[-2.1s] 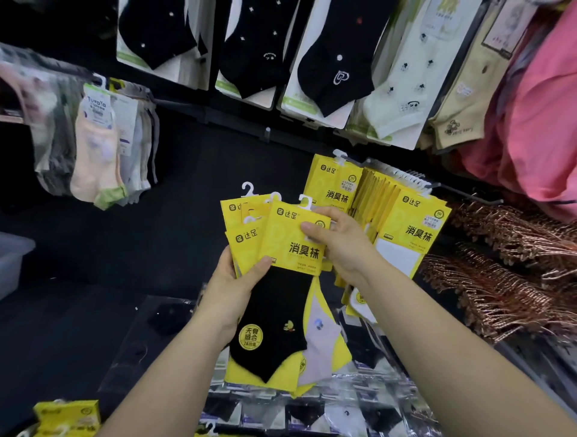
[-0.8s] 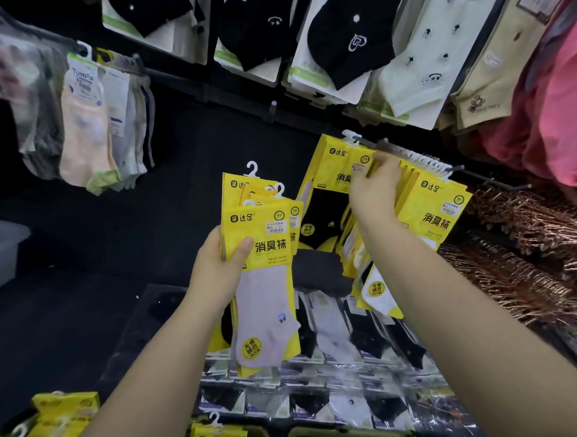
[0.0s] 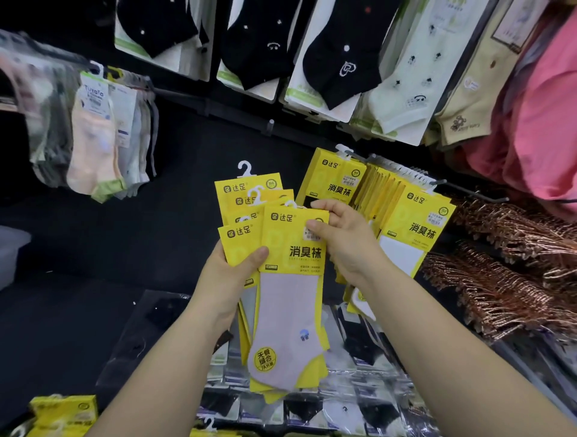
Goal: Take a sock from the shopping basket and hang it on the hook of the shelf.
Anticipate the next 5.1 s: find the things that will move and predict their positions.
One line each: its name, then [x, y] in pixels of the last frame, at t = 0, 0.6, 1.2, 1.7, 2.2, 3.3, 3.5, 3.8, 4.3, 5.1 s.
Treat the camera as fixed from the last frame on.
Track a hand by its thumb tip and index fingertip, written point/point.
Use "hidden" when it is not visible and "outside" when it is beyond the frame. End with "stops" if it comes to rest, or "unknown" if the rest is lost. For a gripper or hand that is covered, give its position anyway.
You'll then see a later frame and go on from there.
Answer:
lilac sock pack: [288, 297] [312, 270] [326, 215] [333, 200] [333, 200] [333, 200] hidden hidden hidden hidden
gray sock pack: [243, 279] [254, 307] [256, 310] [265, 315] [274, 324] [338, 217] [329, 217] [331, 209] [331, 209] hidden
gray sock pack: hidden hidden hidden hidden hidden [246, 294] [259, 299] [272, 301] [274, 307] [333, 226]
left hand: [269, 249]/[257, 233] [263, 244]/[253, 232] [259, 252]/[250, 242] [270, 249]/[259, 238] [279, 265]/[266, 244] [226, 245]/[231, 246] [243, 247]/[248, 247] [254, 245]/[259, 246] [266, 244]/[265, 243] [254, 248]/[263, 248]
right hand: [304, 221]/[307, 207] [347, 179]/[347, 180] [356, 150]/[348, 148] [285, 220]/[303, 211] [272, 250]/[289, 241] [368, 154]/[363, 152] [357, 153]/[350, 149] [367, 172]/[373, 146] [289, 231]/[298, 230] [356, 160]/[353, 164]

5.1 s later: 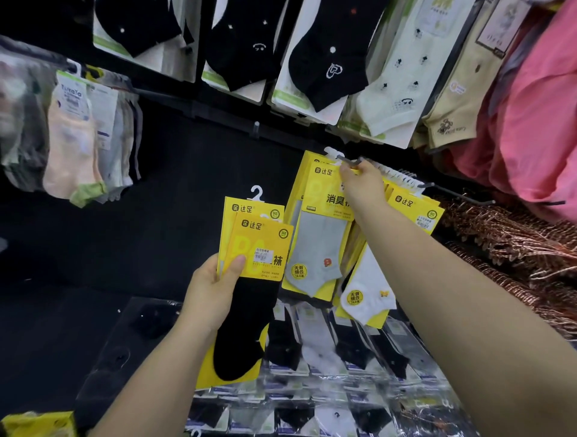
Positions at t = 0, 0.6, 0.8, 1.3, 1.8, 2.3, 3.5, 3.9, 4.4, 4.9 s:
gray sock pack: [322, 230] [325, 189] [325, 189] [325, 189] hidden hidden hidden hidden hidden hidden
plain black sock pack: [248, 297] [261, 300] [262, 297] [286, 281] [319, 224] [323, 197] hidden hidden hidden hidden
gray sock pack: [236, 214] [243, 221] [242, 222] [252, 240] [251, 288] [267, 286] [307, 216] [305, 227] stops
left hand: [240, 253]/[250, 254] [254, 254]/[259, 250] [258, 256]/[258, 249] [248, 253]/[261, 249] [242, 259]/[254, 265] [257, 256]/[267, 261] [271, 281]/[279, 266] [270, 282]/[279, 271] [203, 419]/[212, 412] outside
right hand: [345, 163]/[341, 166] [277, 219]/[289, 218] [284, 219]/[285, 216] [330, 199]/[330, 195] [349, 158]/[341, 154] [316, 202]/[317, 196] [334, 159]/[339, 165] [319, 193]/[347, 188] [253, 359]/[260, 350] outside

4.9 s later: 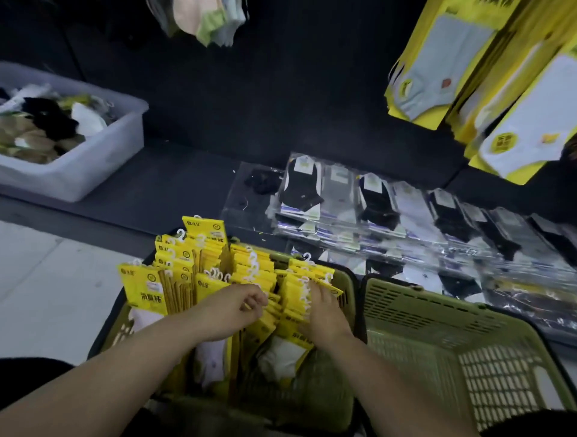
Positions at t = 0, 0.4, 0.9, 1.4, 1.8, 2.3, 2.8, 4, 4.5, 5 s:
cream sock pack: [287, 342] [284, 338] [294, 309] [245, 292] [244, 294] [267, 259] hidden hidden hidden hidden
white sock pack with butterfly: hidden hidden hidden [292, 323] [291, 331] [274, 323] [236, 309] [228, 323] [220, 313] [221, 299]
gray sock pack: hidden hidden hidden hidden hidden hidden [293, 311] [260, 340] [256, 321] [256, 306]
white sock pack with butterfly: hidden hidden hidden hidden hidden hidden hidden hidden [305, 306] [344, 298]
left hand: [264, 308]/[268, 305] [279, 318]/[283, 311] [286, 326]/[275, 270] [249, 267]/[243, 260] [249, 272]/[247, 256] [261, 260]/[264, 265] [253, 272]/[235, 253] [270, 278]/[255, 260] [250, 267]/[235, 250] [247, 250]/[230, 233]
right hand: [297, 323]/[311, 279] [300, 340]/[314, 311] [304, 300]/[311, 277] [305, 325]/[320, 292] [301, 317]/[313, 310] [324, 259]/[319, 260] [298, 314]/[315, 287] [311, 262]/[303, 268] [311, 305]/[324, 297] [389, 243]/[374, 242]

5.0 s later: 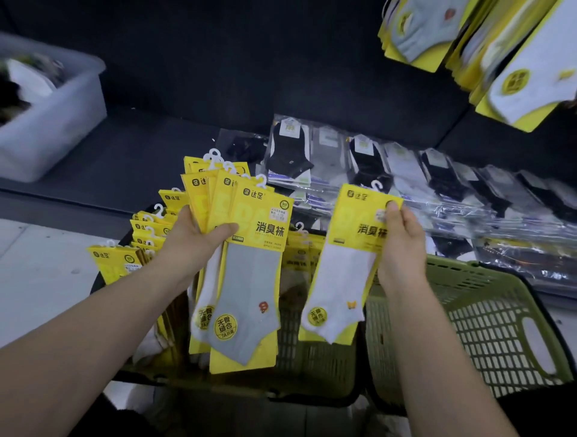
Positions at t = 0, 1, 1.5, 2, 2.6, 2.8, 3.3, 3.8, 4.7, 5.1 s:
white sock pack with butterfly: [211, 275] hidden hidden hidden hidden hidden [363, 68] [355, 62] [349, 62] [370, 63]
gray sock pack: [250, 279] [372, 54] [369, 40] [364, 45] [424, 36] [426, 38] [466, 50] [476, 34] outside outside
white sock pack with butterfly: [347, 263] [491, 48] outside outside outside outside outside outside hidden hidden
beige sock pack with green emblem: hidden hidden hidden hidden hidden hidden [389, 60] [394, 54] [401, 58] [427, 64]
left hand: [235, 220]/[214, 203] outside outside outside outside outside outside outside outside outside
right hand: [390, 202]/[375, 202] outside outside outside outside outside outside outside outside outside

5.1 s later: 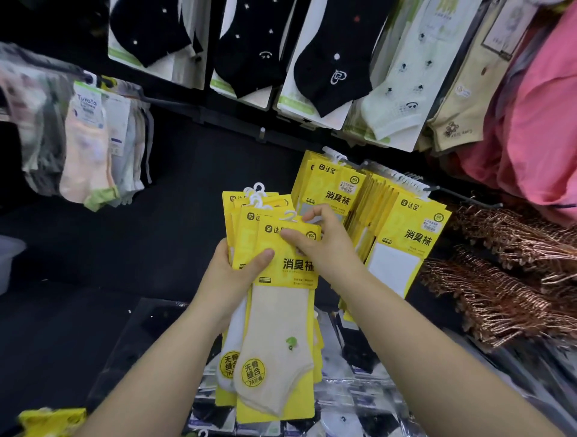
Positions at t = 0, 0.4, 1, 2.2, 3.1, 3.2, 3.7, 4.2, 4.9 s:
white sock pack with butterfly: [234, 320] [241, 299] [237, 299] [292, 273] [318, 223] [319, 214] [319, 214] hidden hidden
beige sock pack with green emblem: [279, 317] [328, 251] [317, 222] [333, 183] hidden hidden hidden hidden hidden
beige sock pack with green emblem: hidden hidden hidden [238, 295] [253, 309] [257, 314] [289, 299] [324, 236] [321, 201]
lilac sock pack: hidden hidden hidden hidden hidden hidden [240, 299] [234, 296] [258, 314]
left hand: [272, 252]/[255, 238] [249, 242]/[232, 235] [247, 244]/[231, 236] [248, 243]/[236, 238] [253, 244]/[242, 241] [257, 245]/[248, 240] [256, 245]/[250, 238] [237, 240]/[228, 235] [267, 247]/[256, 237]
right hand: [280, 226]/[301, 220] [372, 181]/[370, 186] [346, 174]/[355, 167] [338, 197]/[333, 198] [347, 191]/[356, 172] [304, 208]/[317, 201] [318, 214]/[321, 210] [353, 170]/[352, 171] [274, 227]/[299, 219]

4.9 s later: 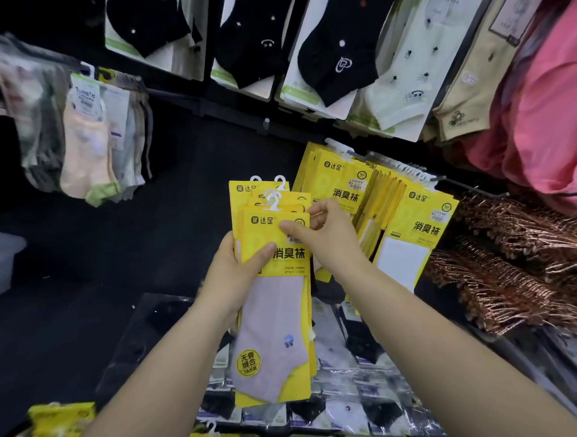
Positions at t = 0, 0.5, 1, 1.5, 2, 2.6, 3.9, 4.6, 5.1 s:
cream sock pack: hidden [261, 293] [255, 294] [272, 297] [328, 263] [327, 224] hidden hidden hidden
lilac sock pack: [273, 306] [331, 260] [332, 228] [335, 187] [335, 187] hidden hidden hidden hidden
white sock pack with butterfly: hidden hidden hidden hidden [254, 288] [255, 284] [335, 230] [342, 187] [342, 187]
plain black sock pack: hidden hidden hidden hidden hidden hidden [262, 278] [285, 284] [338, 234]
white sock pack with butterfly: hidden hidden hidden hidden [222, 211] [228, 213] [230, 220] [251, 221] [246, 259]
left hand: [272, 240]/[261, 230] [252, 236]/[249, 229] [250, 237]/[246, 230] [269, 239]/[259, 228] [248, 233]/[242, 222] [253, 236]/[248, 226] [246, 233]/[250, 223] [274, 238]/[272, 226] [236, 231]/[248, 232]
right hand: [279, 220]/[305, 212] [372, 194]/[373, 190] [360, 166]/[365, 164] [281, 223]/[309, 215] [369, 196]/[366, 184] [358, 167]/[364, 165] [366, 162]/[365, 164] [305, 201]/[320, 196] [375, 162]/[367, 171]

